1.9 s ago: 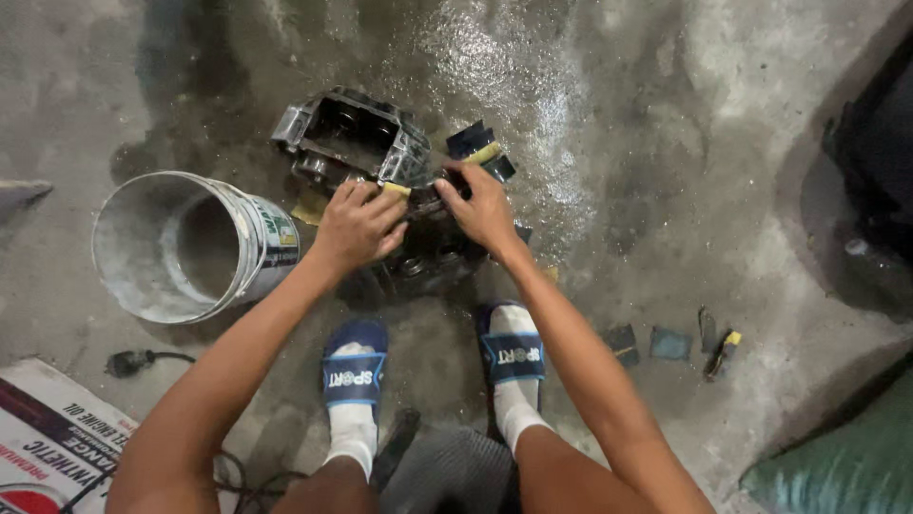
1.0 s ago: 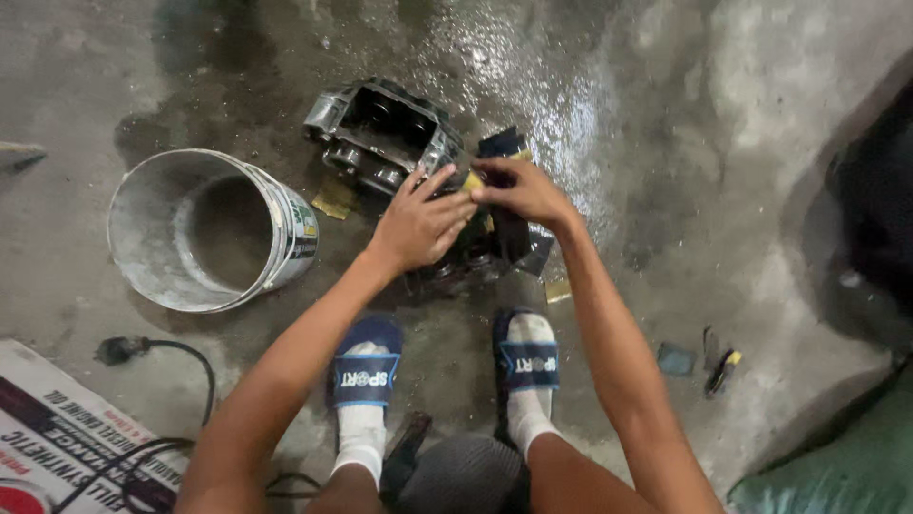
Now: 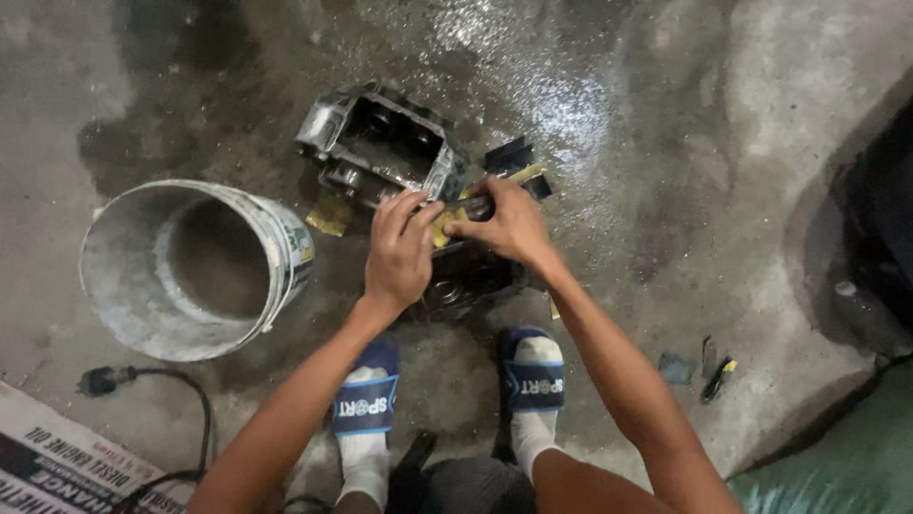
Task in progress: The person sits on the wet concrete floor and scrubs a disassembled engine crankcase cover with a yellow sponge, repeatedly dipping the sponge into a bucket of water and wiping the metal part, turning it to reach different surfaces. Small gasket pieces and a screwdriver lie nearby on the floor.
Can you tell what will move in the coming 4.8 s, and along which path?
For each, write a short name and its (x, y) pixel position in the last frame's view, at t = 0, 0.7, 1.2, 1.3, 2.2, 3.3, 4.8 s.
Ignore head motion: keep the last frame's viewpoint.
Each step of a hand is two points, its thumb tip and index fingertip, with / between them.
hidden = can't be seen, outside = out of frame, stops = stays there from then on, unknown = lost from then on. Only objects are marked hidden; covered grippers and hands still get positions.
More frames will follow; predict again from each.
small yellow scrubbing pad: (448, 226) (455, 209) (472, 217) (444, 220) (342, 218) (454, 221) (431, 214)
left hand: (428, 231)/(436, 204) (407, 216)/(416, 196) (411, 216)/(417, 195) (414, 215)/(416, 192) (311, 231)/(323, 214) (458, 221)/(458, 199) (442, 262)/(444, 217)
right hand: (459, 223)/(484, 187) (460, 213)/(462, 197) (465, 219)/(453, 191) (448, 225)/(452, 194) (494, 159)/(479, 140) (489, 230)/(491, 214) (477, 176)/(481, 163)

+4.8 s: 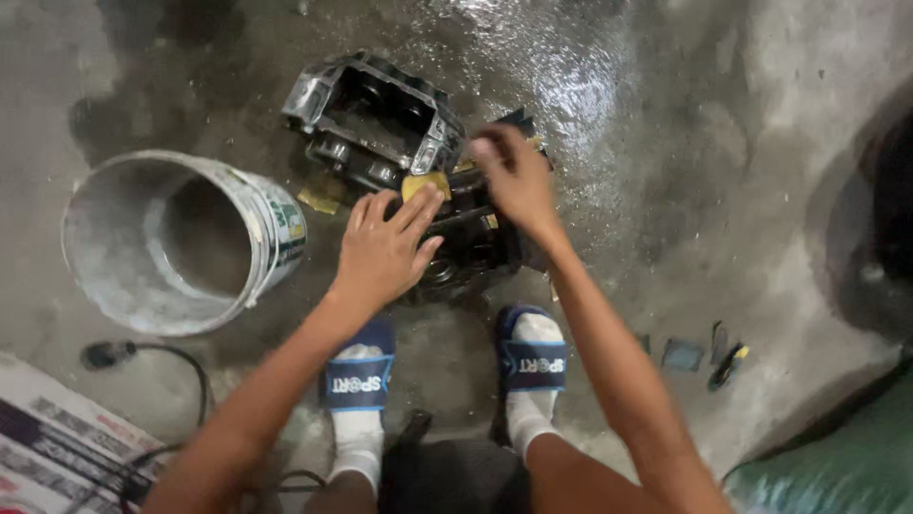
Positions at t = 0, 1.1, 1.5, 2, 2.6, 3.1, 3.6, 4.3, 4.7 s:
small yellow scrubbing pad: (424, 188) (437, 177) (450, 175) (437, 181) (425, 172) (461, 174) (441, 175) (444, 192) (210, 243)
left hand: (437, 238)/(437, 191) (438, 229)/(451, 187) (446, 222)/(463, 180) (444, 216)/(456, 179) (434, 219)/(443, 187) (468, 216)/(477, 171) (474, 228)/(468, 179) (450, 218)/(450, 205) (193, 250)/(185, 241)
right hand: (471, 147)/(477, 135) (519, 127)/(516, 112) (524, 132)/(524, 113) (501, 139)/(509, 123) (498, 126)/(508, 110) (520, 123)/(524, 108) (514, 128)/(522, 112) (528, 130)/(528, 114) (525, 134)/(524, 120)

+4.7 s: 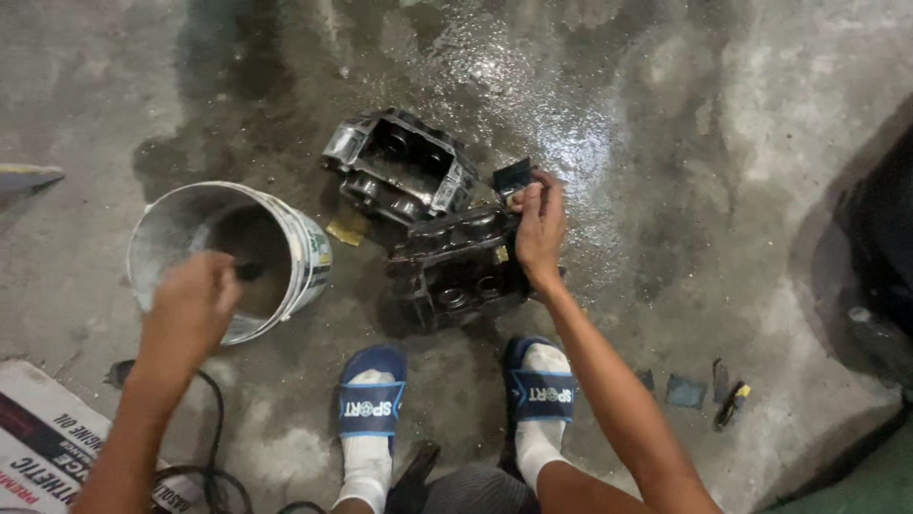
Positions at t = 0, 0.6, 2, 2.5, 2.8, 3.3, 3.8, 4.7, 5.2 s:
small yellow scrubbing pad: (247, 271) hidden (429, 241) (439, 231) (438, 229) (406, 241) (429, 234) (418, 226) (411, 240)
left hand: (231, 277)/(226, 269) (321, 238)/(308, 224) (426, 279)/(433, 247) (431, 269)/(438, 238) (431, 266)/(437, 238) (423, 269)/(428, 235) (428, 264)/(436, 228) (424, 263)/(425, 230) (427, 265)/(424, 227)
right hand: (533, 185)/(532, 173) (516, 195)/(530, 179) (494, 205)/(512, 183) (493, 205)/(512, 183) (492, 203)/(510, 183) (478, 204)/(504, 179) (488, 200)/(507, 181) stops

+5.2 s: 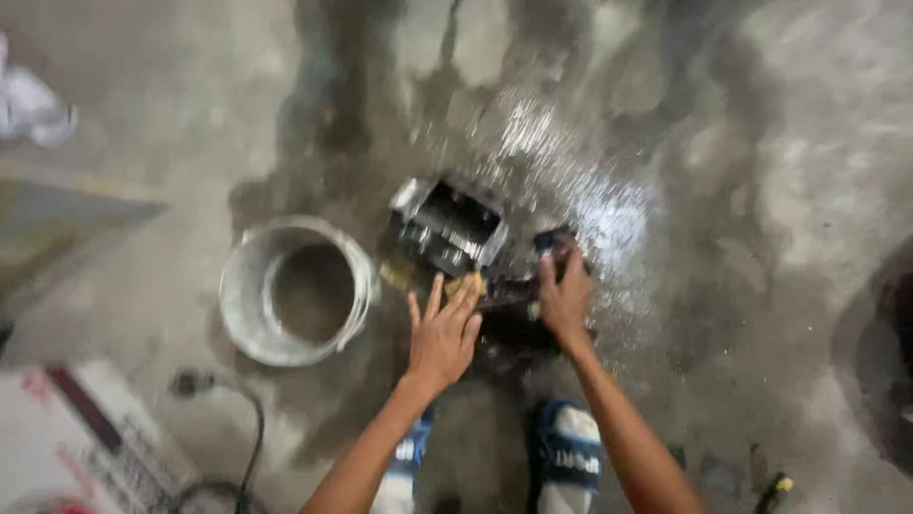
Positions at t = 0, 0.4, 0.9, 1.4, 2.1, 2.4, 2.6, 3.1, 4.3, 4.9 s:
small yellow scrubbing pad: (465, 287) (473, 280) (483, 271) (487, 280) hidden hidden hidden (494, 267) (502, 286) (473, 285)
left hand: (478, 311)/(478, 276) (503, 308)/(491, 273) (514, 306)/(498, 266) (493, 315)/(499, 277) (344, 319)/(344, 315) (356, 272)/(350, 257) (407, 303)/(414, 280) (471, 294)/(487, 282) (476, 305)/(472, 289) (469, 305)/(463, 284)
right hand: (543, 256)/(561, 238) (545, 256)/(561, 237) (547, 254)/(568, 234) (546, 252)/(560, 235) (559, 256)/(570, 242) (572, 257)/(575, 245) (531, 263)/(521, 256) (503, 269)/(495, 263) (496, 286)/(500, 270) (480, 281)/(490, 263)

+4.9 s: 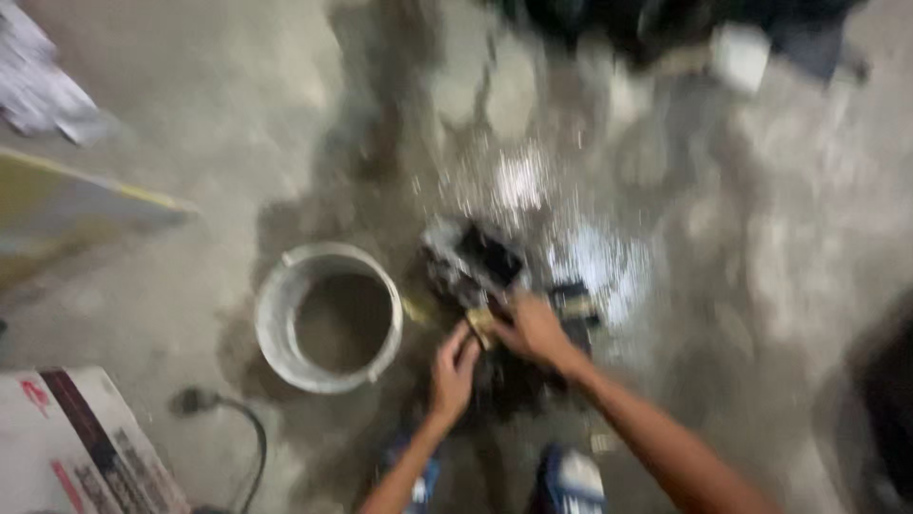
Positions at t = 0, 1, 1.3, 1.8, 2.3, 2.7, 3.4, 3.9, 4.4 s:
small yellow scrubbing pad: (482, 324) (507, 309) (495, 307) (489, 320) (503, 331) (513, 319) hidden hidden hidden
left hand: (476, 343)/(470, 322) (492, 323)/(487, 305) (482, 328)/(479, 310) (476, 331)/(474, 310) (483, 334)/(480, 316) (490, 330)/(486, 312) (497, 355)/(481, 317) (365, 312)/(367, 298) (327, 300)/(322, 288)
right hand: (491, 321)/(500, 304) (503, 336)/(502, 312) (477, 333)/(502, 299) (471, 351)/(499, 308) (485, 364)/(506, 316) (492, 351)/(516, 304) (548, 334)/(549, 326) (615, 413)/(610, 376) (552, 402)/(545, 384)

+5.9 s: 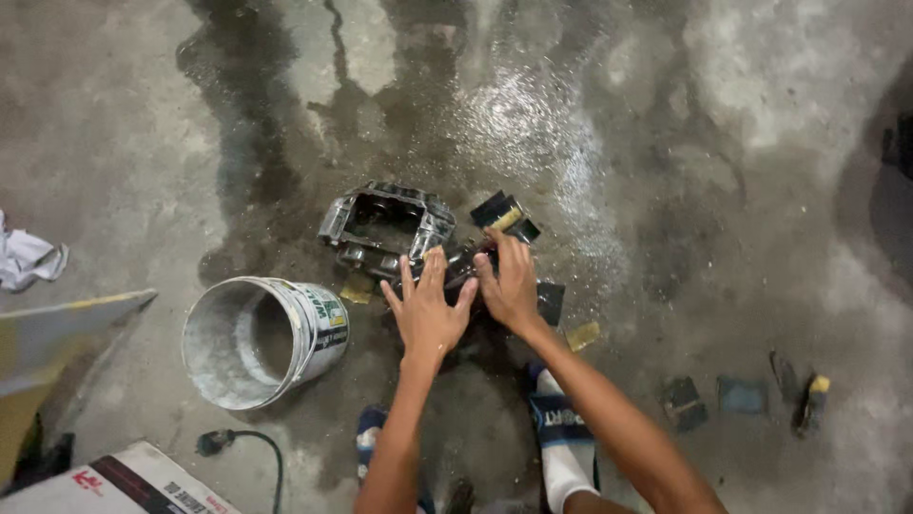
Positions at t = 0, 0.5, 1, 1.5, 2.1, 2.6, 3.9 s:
left hand: (472, 293)/(435, 257) (467, 302)/(430, 260) (464, 290)/(423, 251) (460, 294)/(422, 250) (456, 297)/(425, 260) (457, 305)/(420, 267) (402, 270)/(403, 258)
right hand: (478, 257)/(490, 231) (471, 258)/(479, 234) (472, 252)/(480, 231) (476, 252)/(486, 231) (472, 261)/(488, 235) (476, 265)/(488, 245) (489, 266)/(496, 252)

